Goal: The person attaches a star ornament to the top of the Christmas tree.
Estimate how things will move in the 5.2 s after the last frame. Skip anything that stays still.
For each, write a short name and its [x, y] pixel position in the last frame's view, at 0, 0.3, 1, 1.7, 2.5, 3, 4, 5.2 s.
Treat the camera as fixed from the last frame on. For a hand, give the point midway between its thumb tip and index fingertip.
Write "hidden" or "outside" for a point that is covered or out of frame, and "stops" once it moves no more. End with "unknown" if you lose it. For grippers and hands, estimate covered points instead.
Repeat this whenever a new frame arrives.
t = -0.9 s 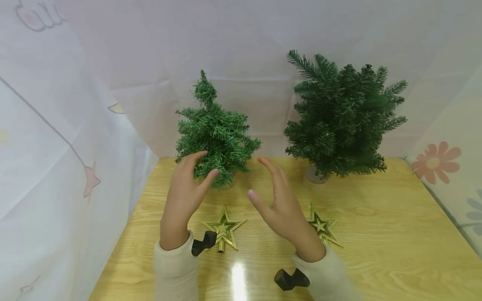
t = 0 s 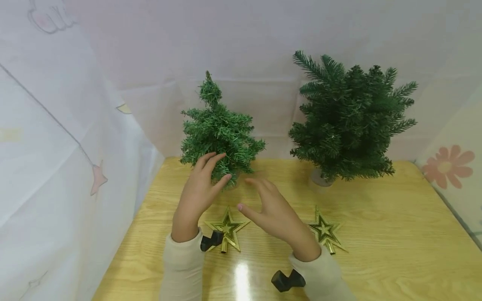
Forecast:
gold star tree topper: [227, 230] [227, 230] [227, 230] [227, 230] [225, 230] [226, 229] [229, 226] [233, 218]
right hand: [236, 191] [232, 196] [224, 221] [224, 232] [225, 235] [225, 233] [228, 229] [234, 221]

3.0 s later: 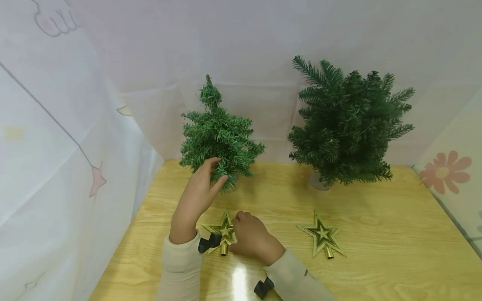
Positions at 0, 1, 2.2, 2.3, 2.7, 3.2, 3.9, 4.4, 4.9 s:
gold star tree topper: [225, 232] [227, 229] [232, 221] stops
right hand: [224, 236] [227, 232] [233, 223] [234, 221] [238, 219] [239, 218] [234, 218] stops

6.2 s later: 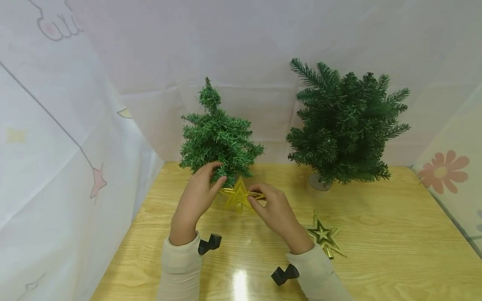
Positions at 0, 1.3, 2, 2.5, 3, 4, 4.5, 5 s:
gold star tree topper: [240, 196] [245, 190] [246, 189] [248, 187] [250, 187] [253, 183] stops
right hand: [241, 195] [248, 189] [250, 188] [252, 186] [254, 186] [258, 182] stops

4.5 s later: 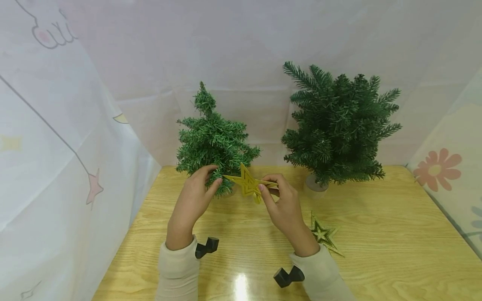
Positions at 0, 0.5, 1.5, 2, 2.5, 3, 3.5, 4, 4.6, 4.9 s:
gold star tree topper: [249, 183] [249, 183] [249, 179] [251, 176] [254, 175] [254, 173] [254, 172] stops

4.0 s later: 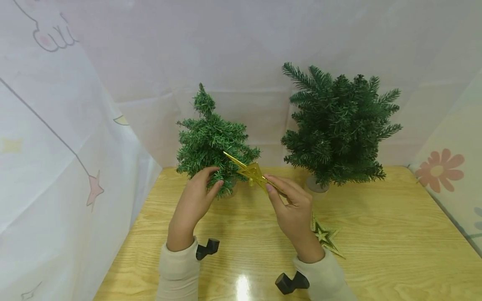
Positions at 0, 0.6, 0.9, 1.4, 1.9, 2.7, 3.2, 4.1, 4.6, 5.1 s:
gold star tree topper: [252, 173] [253, 171] [252, 170] [250, 167] [250, 161] [246, 153] [244, 146] [234, 131] [231, 128] [228, 123]
right hand: [260, 182] [261, 181] [262, 180] [259, 178] [259, 171] [256, 163] [254, 156] [244, 138] [242, 133] [239, 128]

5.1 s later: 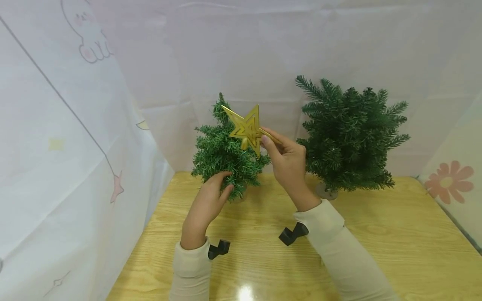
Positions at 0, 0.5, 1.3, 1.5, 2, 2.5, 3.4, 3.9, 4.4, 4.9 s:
gold star tree topper: [247, 128] [245, 123] [245, 113] [243, 112] [240, 105] [236, 105] [237, 94] [234, 88] [231, 84] [229, 81]
right hand: [257, 133] [255, 128] [255, 119] [254, 118] [253, 111] [251, 108] [251, 98] [246, 94] [244, 89] [242, 86]

